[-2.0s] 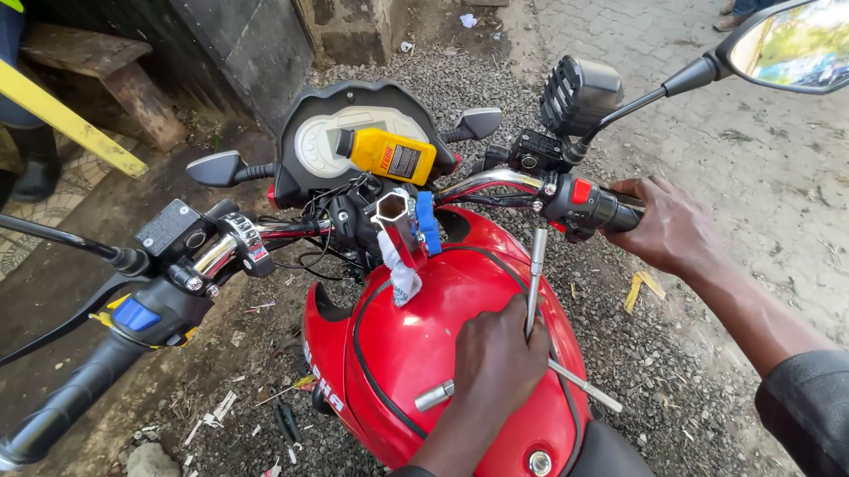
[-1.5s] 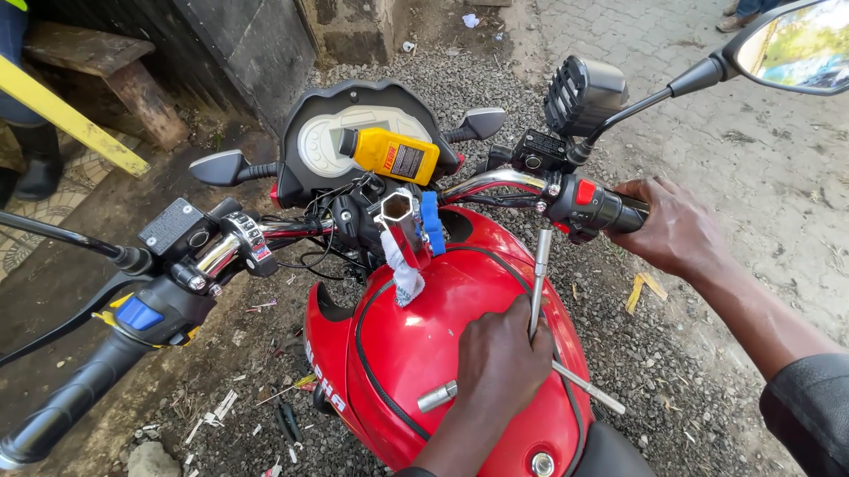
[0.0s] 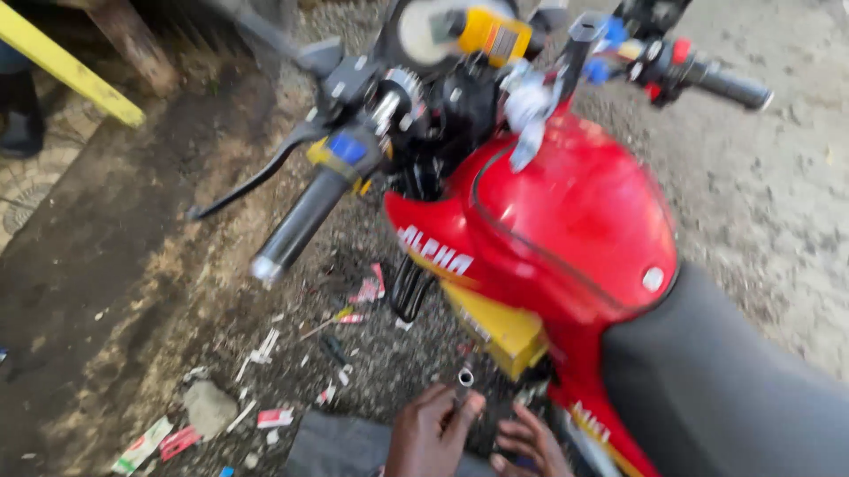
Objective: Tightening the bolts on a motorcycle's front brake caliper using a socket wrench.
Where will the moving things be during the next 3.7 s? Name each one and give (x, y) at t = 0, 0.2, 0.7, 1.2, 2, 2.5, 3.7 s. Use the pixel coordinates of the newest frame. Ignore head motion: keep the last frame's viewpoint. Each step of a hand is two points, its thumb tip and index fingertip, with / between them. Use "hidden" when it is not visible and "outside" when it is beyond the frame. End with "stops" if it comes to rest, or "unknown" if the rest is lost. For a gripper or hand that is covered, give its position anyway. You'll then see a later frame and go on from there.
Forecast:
metal T-handle socket wrench: (463, 400) (374, 456) (277, 415) (266, 304) (325, 242) (386, 206) (392, 196)
left hand: (474, 399)/(475, 411) (380, 442)/(393, 440) (267, 433)/(276, 392) (238, 314)/(248, 278) (255, 237)/(273, 223) (296, 281)/(313, 274) (344, 340)/(353, 354)
right hand: (517, 439)/(520, 409) (379, 475)/(392, 423) (278, 428)/(282, 400) (273, 303)/(284, 284) (315, 234)/(328, 226) (372, 206)/(377, 207) (380, 194)/(384, 196)

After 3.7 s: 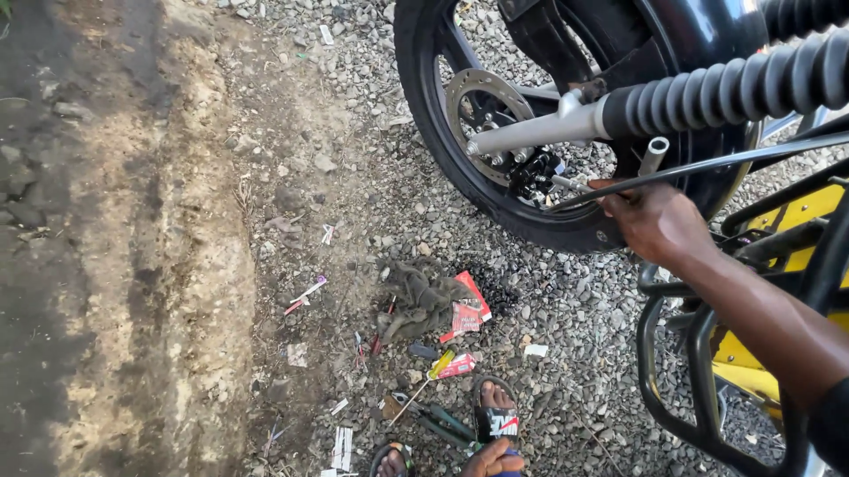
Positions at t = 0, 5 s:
right hand: (601, 188)/(588, 185) (584, 179)/(577, 178)

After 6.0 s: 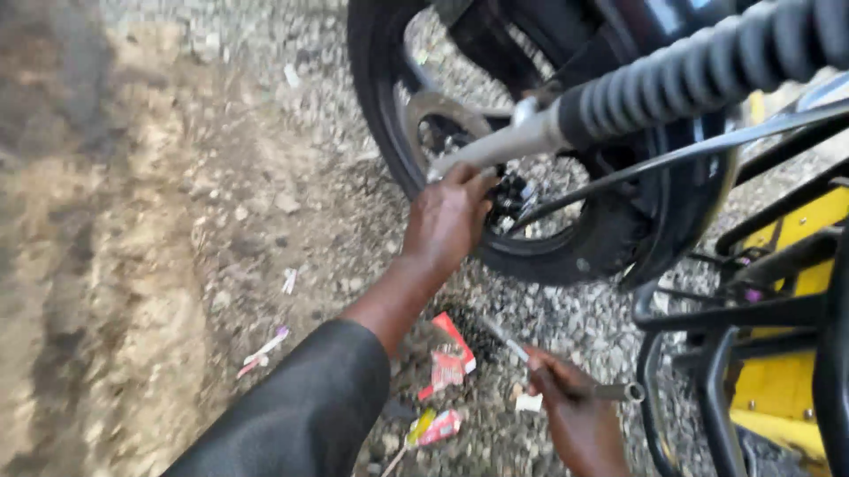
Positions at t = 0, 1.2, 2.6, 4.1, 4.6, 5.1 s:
metal T-handle socket wrench: (564, 384) (572, 349) (582, 291) (570, 255) (594, 280) (592, 277)
left hand: (485, 203)/(497, 178) (510, 206)/(504, 202) (540, 249)/(537, 251) (723, 260)/(712, 246) (501, 261)/(503, 203) (503, 228)/(494, 193)
right hand: (541, 358)/(528, 348) (556, 327)/(536, 319) (571, 283)/(572, 273) (563, 244)/(569, 255) (558, 262)/(561, 267) (556, 264)/(559, 269)

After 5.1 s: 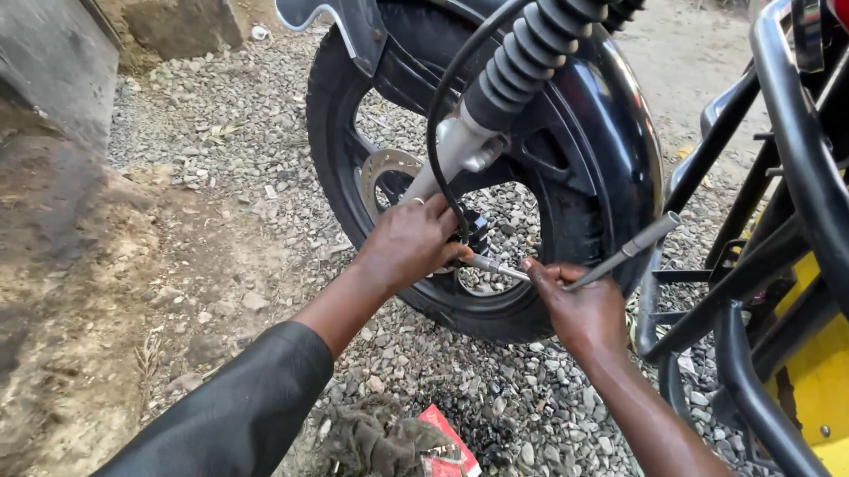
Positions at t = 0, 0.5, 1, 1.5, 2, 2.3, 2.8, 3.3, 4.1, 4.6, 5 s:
left hand: (465, 258)/(449, 221) (474, 254)/(455, 214) (468, 247)/(457, 217) (490, 218)/(456, 221) (469, 221)/(449, 194) (469, 227)/(446, 199) (478, 222)/(470, 214) (476, 246)/(466, 242) (475, 242)/(467, 242) (477, 183)/(449, 178) (517, 61)/(519, 44)
right hand: (527, 276)/(534, 287) (517, 273)/(523, 279) (521, 273)/(524, 278) (521, 266)/(522, 281) (520, 271)/(517, 280) (521, 269)/(521, 278) (532, 260)/(537, 290) (525, 285)/(518, 276) (533, 260)/(525, 287) (534, 258)/(529, 276) (534, 258)/(530, 269)

